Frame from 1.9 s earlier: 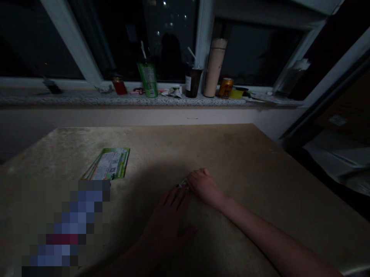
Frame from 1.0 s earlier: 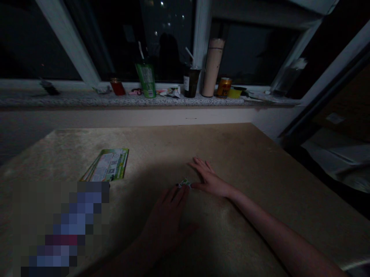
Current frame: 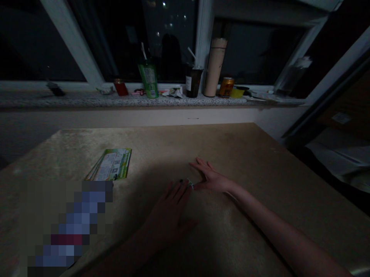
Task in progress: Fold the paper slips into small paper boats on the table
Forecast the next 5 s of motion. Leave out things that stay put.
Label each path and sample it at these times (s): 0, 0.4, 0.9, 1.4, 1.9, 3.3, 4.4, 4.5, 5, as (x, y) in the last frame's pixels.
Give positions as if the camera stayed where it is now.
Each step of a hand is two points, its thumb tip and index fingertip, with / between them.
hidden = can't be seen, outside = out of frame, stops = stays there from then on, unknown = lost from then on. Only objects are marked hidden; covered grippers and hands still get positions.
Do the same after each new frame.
left hand: (195, 222)/(193, 189) (194, 223)/(194, 189) (196, 221)/(196, 191) (196, 223)/(193, 188) (194, 223)/(192, 188) (180, 220)/(179, 189) (181, 196)/(179, 186) (181, 192)/(184, 182) (183, 190)/(185, 185)
right hand: (194, 189)/(190, 165) (195, 190)/(190, 165) (195, 189)/(190, 166) (194, 188)/(190, 166) (193, 188)/(190, 166) (192, 190)/(190, 166) (192, 190)/(188, 168) (192, 189)/(187, 171) (191, 190)/(188, 183)

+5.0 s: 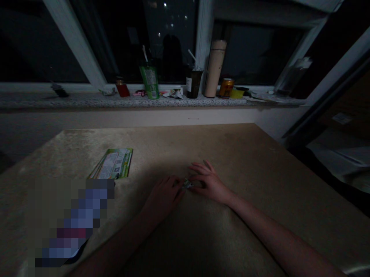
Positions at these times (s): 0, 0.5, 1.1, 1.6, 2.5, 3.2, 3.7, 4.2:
small folded green and white paper boat: (187, 184) (186, 184) (188, 182) (186, 183) (188, 190) (186, 191) (187, 191) (185, 187)
left hand: (184, 189)/(186, 184) (185, 188)/(185, 187) (188, 190)/(191, 181) (188, 190)/(192, 183) (182, 192)/(188, 186) (180, 193)/(188, 190) (184, 206)/(189, 191) (184, 231)/(192, 195)
right hand: (191, 189)/(188, 182) (192, 186)/(186, 183) (188, 187)/(185, 180) (187, 187)/(184, 181) (192, 191)/(184, 187) (195, 197)/(186, 193) (193, 200)/(185, 197) (194, 197)/(186, 196)

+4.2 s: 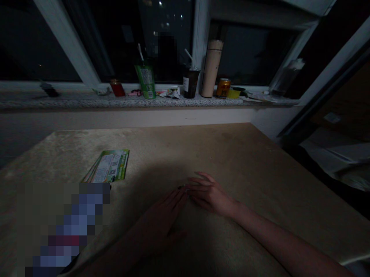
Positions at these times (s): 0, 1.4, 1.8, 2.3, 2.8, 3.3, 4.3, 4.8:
small folded green and white paper boat: (184, 189) (184, 191) (185, 191) (185, 195) (188, 199) (185, 191) (187, 190) (188, 187)
left hand: (183, 233)/(190, 196) (183, 241)/(189, 198) (183, 228)/(191, 198) (188, 200)/(185, 192) (190, 203)/(188, 215) (188, 198)/(185, 208) (183, 190)/(184, 194) (179, 193)/(181, 192)
right hand: (193, 199)/(185, 197) (190, 196)/(184, 186) (187, 193)/(186, 188) (187, 191)/(191, 194) (187, 191)/(194, 201) (187, 193)/(187, 204) (183, 202)/(185, 204) (185, 197)/(189, 205)

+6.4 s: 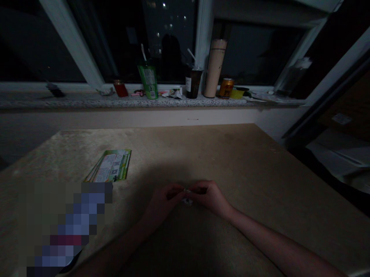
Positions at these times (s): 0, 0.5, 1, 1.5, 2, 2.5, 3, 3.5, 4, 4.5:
small folded green and white paper boat: (188, 198) (188, 196) (185, 185) (185, 187) (186, 185) (183, 188) (182, 189) (184, 191) (186, 192) (186, 193)
left hand: (184, 193)/(186, 192) (183, 190)/(184, 192) (176, 183)/(175, 187) (186, 196)/(180, 179) (182, 189)/(179, 189) (185, 191)/(173, 191) (184, 190)/(180, 181) (186, 192)/(183, 181) (187, 194)/(182, 207) (187, 200)/(185, 205)
right hand: (184, 195)/(187, 196) (187, 189)/(190, 193) (193, 182)/(197, 183) (192, 183)/(200, 187) (195, 180)/(203, 185) (193, 183)/(201, 188) (193, 186)/(201, 189) (187, 194)/(189, 200) (186, 193)/(192, 199) (187, 197)/(192, 208)

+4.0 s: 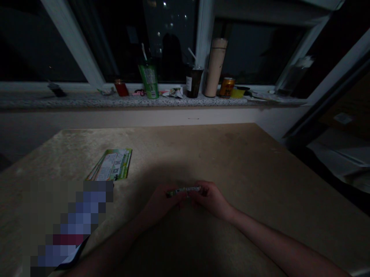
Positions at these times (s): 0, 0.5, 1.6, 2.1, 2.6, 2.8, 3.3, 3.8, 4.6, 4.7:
small folded green and white paper boat: (186, 191) (186, 192) (191, 194) (188, 193) (190, 192) (190, 188) (190, 191) (190, 190) (187, 183) (186, 183)
left hand: (187, 193)/(183, 206) (188, 199)/(186, 203) (187, 198)/(184, 213) (185, 195)/(184, 213) (183, 193)/(184, 209) (180, 188)/(186, 203) (180, 188)/(185, 202) (179, 187)/(185, 197) (175, 181)/(182, 184) (173, 180)/(180, 180)
right hand: (187, 192)/(192, 198) (188, 196)/(193, 207) (189, 197)/(191, 208) (192, 189)/(199, 201) (198, 182)/(203, 199) (199, 180)/(205, 198) (198, 183)/(204, 201) (193, 192)/(197, 204) (198, 179)/(198, 193) (197, 180)/(197, 193)

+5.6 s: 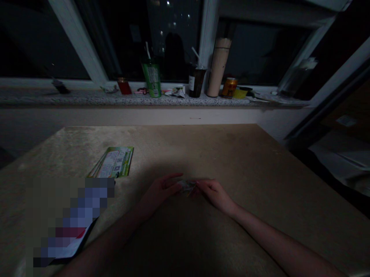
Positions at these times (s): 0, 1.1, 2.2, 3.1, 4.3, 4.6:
small folded green and white paper boat: (187, 185) (187, 180) (185, 163) (182, 157) stops
left hand: (182, 185)/(183, 175) (178, 179)/(183, 176) (169, 175)/(176, 169) (166, 177)/(173, 168) (145, 174)/(150, 168) (131, 178)/(127, 164)
right hand: (196, 181)/(193, 197) (199, 176)/(196, 181) (194, 159)/(192, 165) (188, 152)/(189, 157) (169, 167)/(164, 165) (150, 168)/(145, 165)

